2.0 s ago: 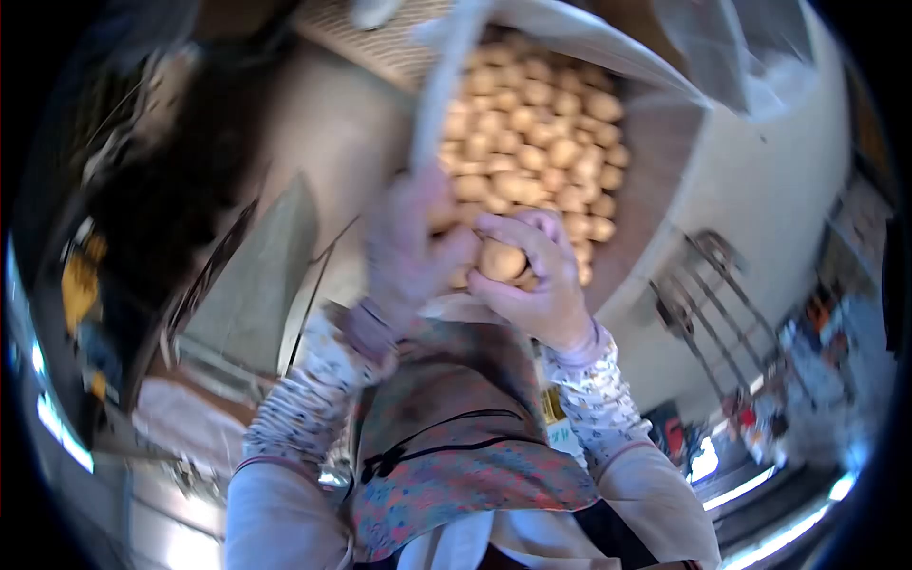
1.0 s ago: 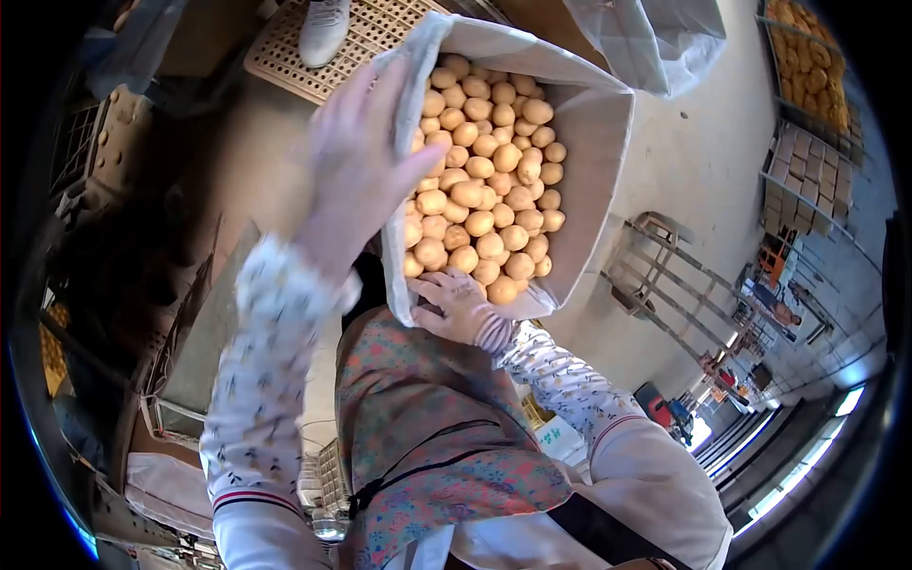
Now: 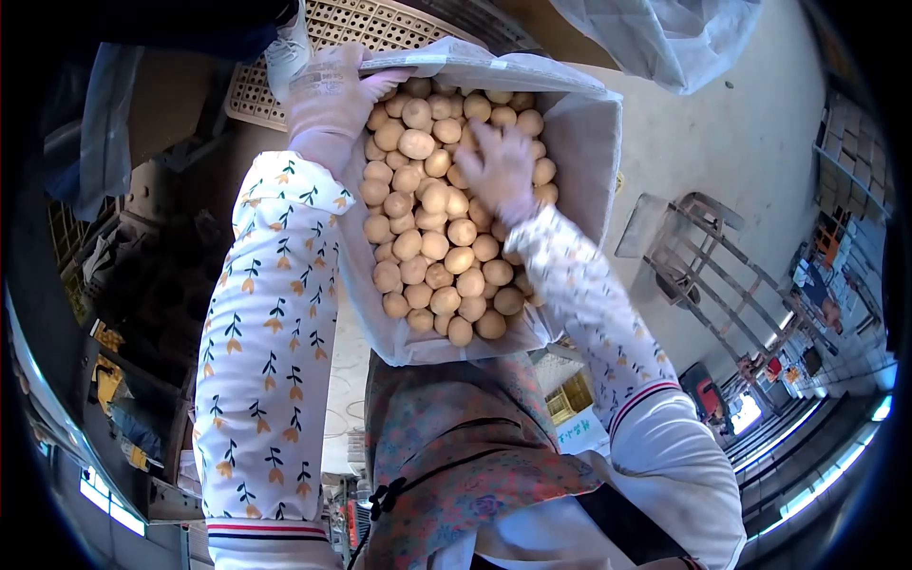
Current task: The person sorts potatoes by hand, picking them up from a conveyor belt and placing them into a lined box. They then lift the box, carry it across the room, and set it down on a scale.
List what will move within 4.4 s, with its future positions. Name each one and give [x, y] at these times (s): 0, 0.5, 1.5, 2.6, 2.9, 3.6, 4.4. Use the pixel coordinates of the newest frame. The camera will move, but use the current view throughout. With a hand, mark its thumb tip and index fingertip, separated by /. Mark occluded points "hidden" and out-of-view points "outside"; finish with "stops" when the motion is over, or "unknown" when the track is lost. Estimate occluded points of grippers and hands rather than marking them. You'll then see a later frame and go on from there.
right hand: [464, 150]/[480, 120] [375, 166]/[389, 126] [448, 135]/[458, 118] [448, 161]/[470, 149] [447, 160]/[464, 146] [444, 252]/[452, 177] [546, 285]/[583, 251]

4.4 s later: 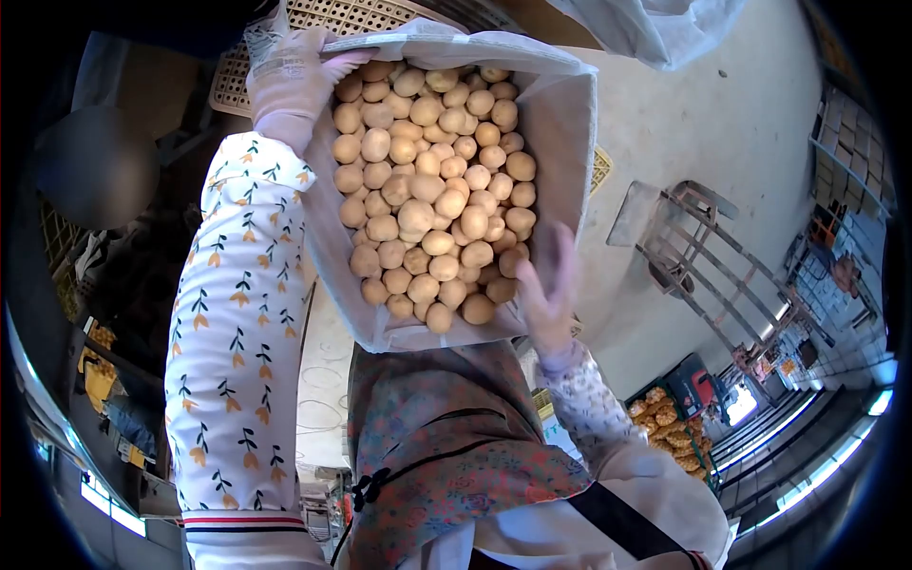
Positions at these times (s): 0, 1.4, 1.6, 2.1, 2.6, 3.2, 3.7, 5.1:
lined cardboard box of potatoes: [445, 188] [446, 165] [447, 171] [445, 168] [448, 174] [445, 172] [441, 168] [441, 163]
left hand: [369, 53]/[328, 45] [384, 313]/[383, 315] [386, 314]/[390, 326] [376, 317]/[375, 334] [317, 109]/[289, 123] [313, 107]/[289, 124] stops
right hand: [521, 266]/[561, 230] [528, 304]/[523, 313] [528, 301]/[522, 319] [524, 302]/[519, 310] [444, 243]/[460, 222] [463, 225]/[408, 230] [428, 286]/[429, 275] [439, 281]/[434, 241]

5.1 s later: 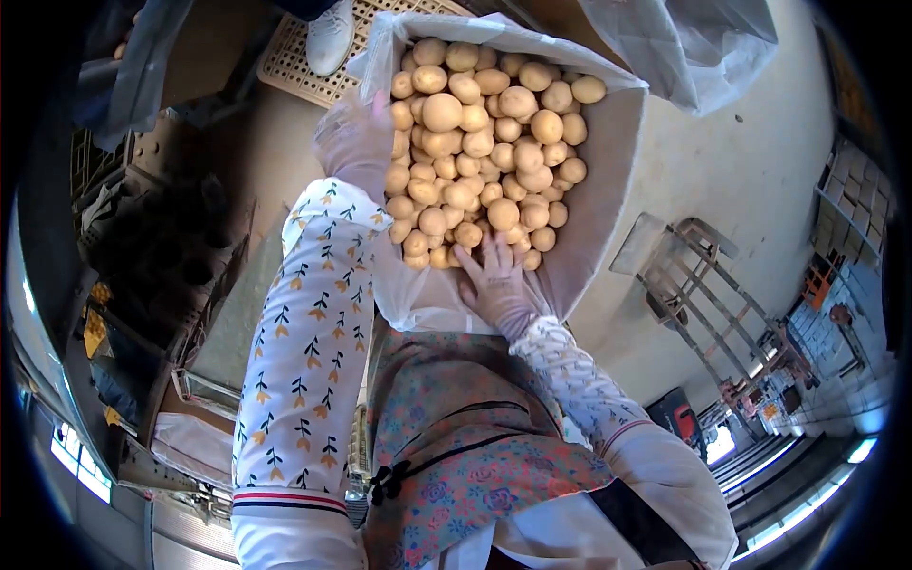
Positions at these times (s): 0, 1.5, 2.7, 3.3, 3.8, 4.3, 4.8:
lined cardboard box of potatoes: [494, 168] [493, 171] [497, 169] [495, 176] [460, 177] stops
oval yellow potato: hidden hidden [468, 240] [373, 296] [136, 399] hidden hidden
left hand: [382, 92]/[355, 100] [388, 91]/[351, 98] [386, 94]/[352, 102] [398, 106]/[371, 101] [155, 443]/[153, 386] unknown
right hand: [468, 279]/[469, 241] [404, 208]/[428, 204] [481, 268]/[445, 202] [351, 361]/[330, 214] [111, 379]/[116, 348] unknown

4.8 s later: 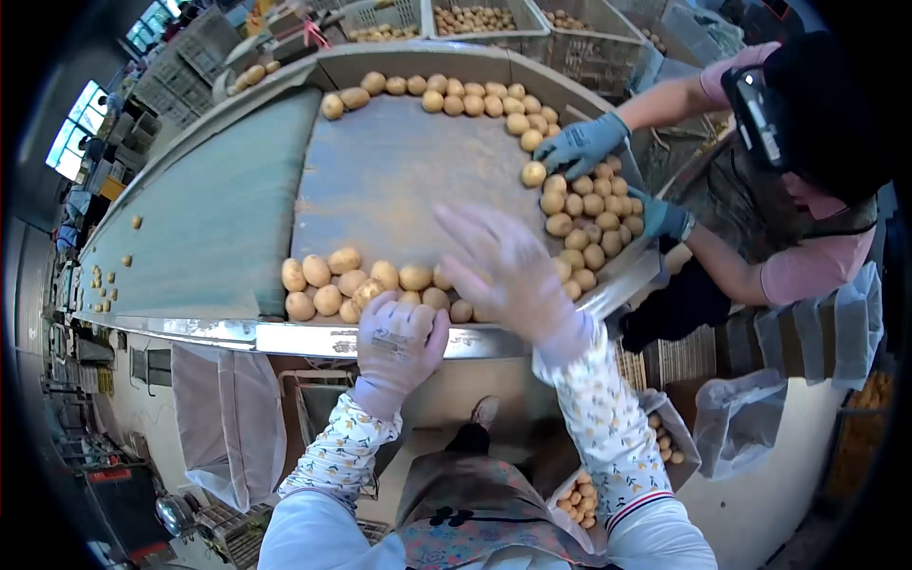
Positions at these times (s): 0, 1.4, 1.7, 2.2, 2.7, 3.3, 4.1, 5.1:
left hand: [438, 310]/[429, 323] [640, 412]/[628, 404] stops
right hand: [455, 259]/[455, 208] [651, 440]/[663, 431] [596, 475]/[609, 458] [630, 430]/[649, 416] [620, 485]/[632, 468] [667, 465]/[665, 446] [645, 487]/[640, 482] [566, 502]/[579, 489]

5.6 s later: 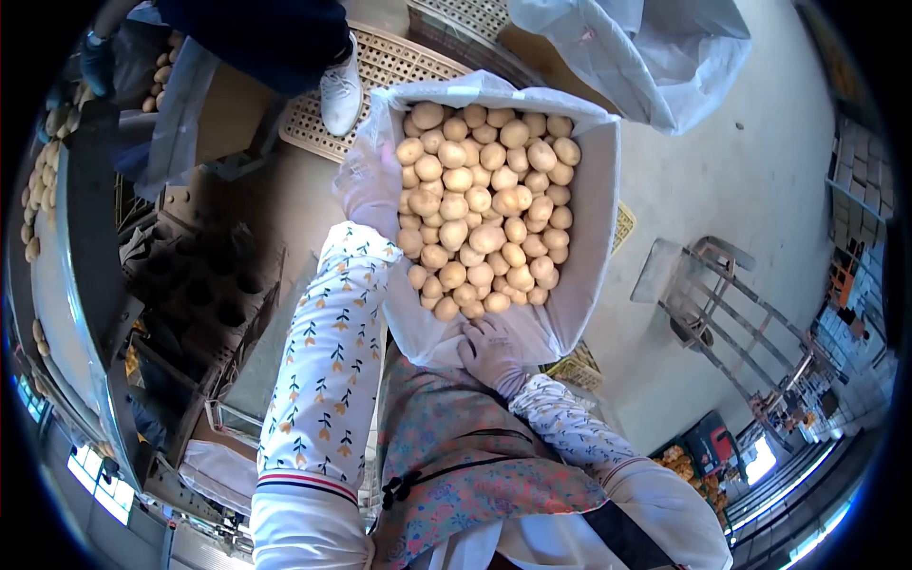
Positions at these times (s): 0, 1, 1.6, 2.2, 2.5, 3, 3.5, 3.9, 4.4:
left hand: [390, 144]/[366, 145] [428, 346]/[427, 338] [430, 354]/[418, 360] [400, 292]/[372, 282] [397, 140]/[369, 147] [393, 139]/[369, 147] [392, 139]/[365, 146] [395, 141]/[369, 146] [396, 138]/[374, 146]
right hand: [463, 343]/[468, 325] [549, 335]/[540, 349] [547, 341]/[542, 348] [552, 342]/[553, 340] [519, 258]/[546, 228] [417, 285]/[413, 249] [483, 238]/[489, 231] [437, 193]/[442, 173] [399, 251]/[398, 217]

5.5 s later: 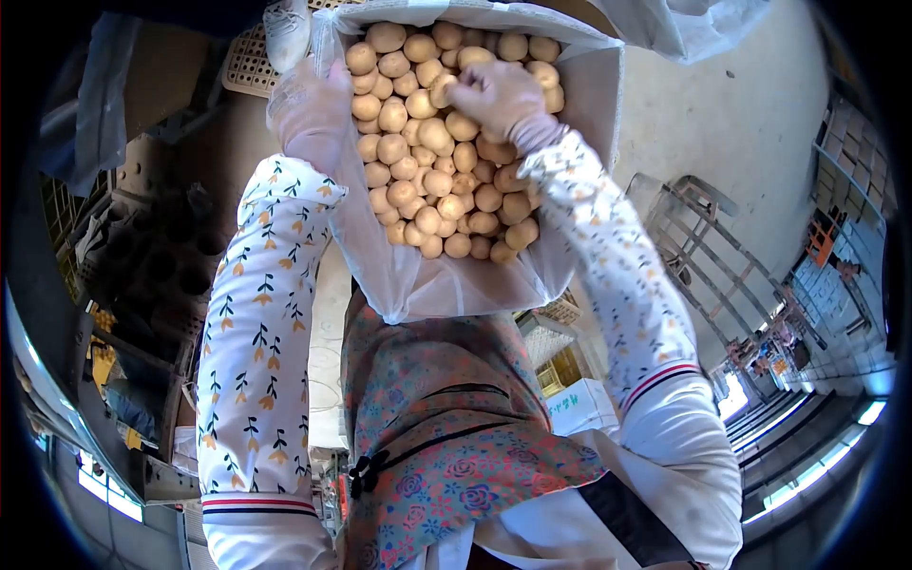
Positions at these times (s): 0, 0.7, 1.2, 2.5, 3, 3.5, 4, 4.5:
lined cardboard box of potatoes: [463, 154] [463, 151] [466, 149] [465, 150] [469, 153] [456, 151] [438, 171] [444, 193]
left hand: [344, 58]/[315, 69] [344, 60]/[312, 69] [339, 63]/[314, 73] [338, 60]/[312, 71] [339, 64]/[312, 73] [355, 26]/[315, 25] [269, 174]/[252, 201] [313, 262]/[306, 283]
right hand: [456, 90]/[471, 83] [487, 62]/[504, 47] [437, 249]/[438, 213] [593, 55]/[600, 38] [594, 59]/[605, 42] [453, 297]/[451, 286] [501, 286]/[507, 287] [523, 294]/[514, 298]

